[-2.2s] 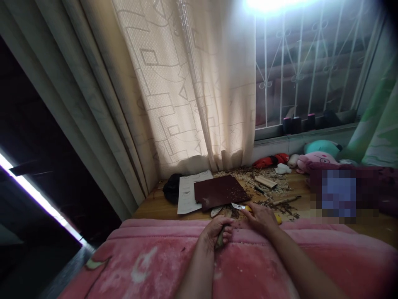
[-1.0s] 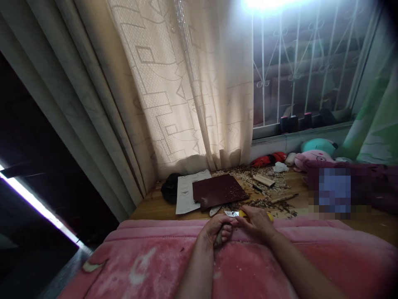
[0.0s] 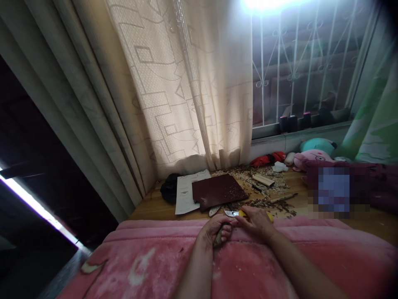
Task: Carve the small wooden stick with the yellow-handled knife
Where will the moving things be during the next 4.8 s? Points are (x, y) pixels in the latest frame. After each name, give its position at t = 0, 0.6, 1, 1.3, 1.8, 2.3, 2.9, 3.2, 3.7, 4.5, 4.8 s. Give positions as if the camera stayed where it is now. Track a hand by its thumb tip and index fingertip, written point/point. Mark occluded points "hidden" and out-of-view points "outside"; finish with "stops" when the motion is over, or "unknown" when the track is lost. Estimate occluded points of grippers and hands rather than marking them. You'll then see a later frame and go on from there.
right hand: (239, 217)/(244, 218) (243, 208)/(248, 211) (239, 216)/(245, 217) (240, 217)/(245, 218) (240, 216)/(245, 218) (241, 212)/(247, 214) (239, 217)/(246, 219) (239, 218)/(246, 218) (239, 218)/(246, 219) (242, 211)/(248, 213) (240, 217)/(247, 218)

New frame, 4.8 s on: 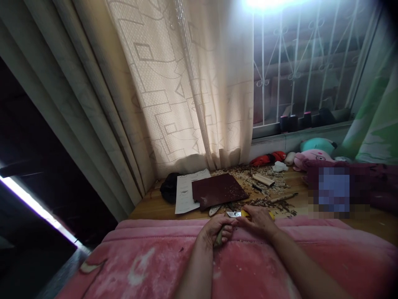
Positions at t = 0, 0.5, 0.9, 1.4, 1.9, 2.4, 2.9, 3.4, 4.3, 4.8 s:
yellow-handled utility knife: (251, 214) (250, 214) (251, 214) (250, 215) (250, 216) (256, 210) (255, 209) (252, 209) (258, 219) (265, 233)
small wooden stick: (220, 235) (219, 235) (220, 235) (220, 236) (220, 237) (219, 236) (220, 235) (222, 229) (202, 229) (197, 227)
left hand: (234, 222)/(235, 224) (233, 221)/(235, 224) (233, 223)/(236, 224) (235, 224)/(237, 224) (235, 224)/(236, 223) (232, 223)/(228, 225) (232, 220)/(231, 223) (231, 214)/(231, 214) (208, 220)/(205, 222) (203, 219)/(199, 220)
right hand: (240, 217)/(247, 218) (240, 216)/(246, 218) (240, 217)/(247, 217) (240, 218)/(245, 217) (240, 217)/(246, 218) (244, 208)/(250, 209) (244, 207)/(249, 208) (242, 208)/(247, 210) (242, 222)/(247, 218) (257, 230)/(257, 229)

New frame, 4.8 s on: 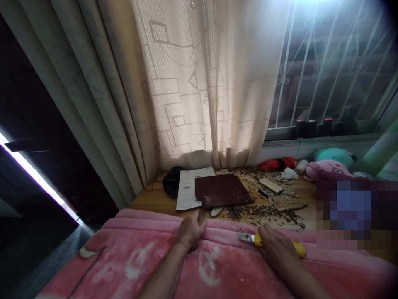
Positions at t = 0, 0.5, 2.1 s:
yellow-handled utility knife: (271, 243) (262, 223) (251, 209)
small wooden stick: (198, 227) (198, 214) hidden
left hand: (205, 219)/(201, 219) (204, 211)/(199, 210) unknown
right hand: (262, 239)/(262, 237) (255, 221)/(253, 220) (245, 208)/(240, 203)

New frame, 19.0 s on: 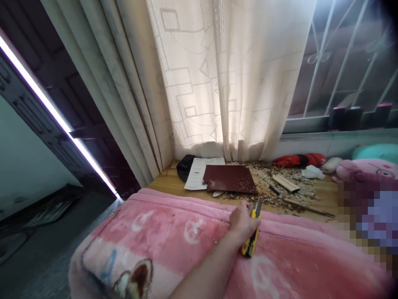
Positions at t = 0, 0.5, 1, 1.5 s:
yellow-handled utility knife: (253, 234) (249, 226) (257, 227) (267, 223)
small wooden stick: (246, 224) (242, 214) (242, 220) (241, 218)
left hand: (258, 221)/(250, 208) (255, 210)/(244, 201) (249, 206)/(246, 204) (246, 205)/(248, 206)

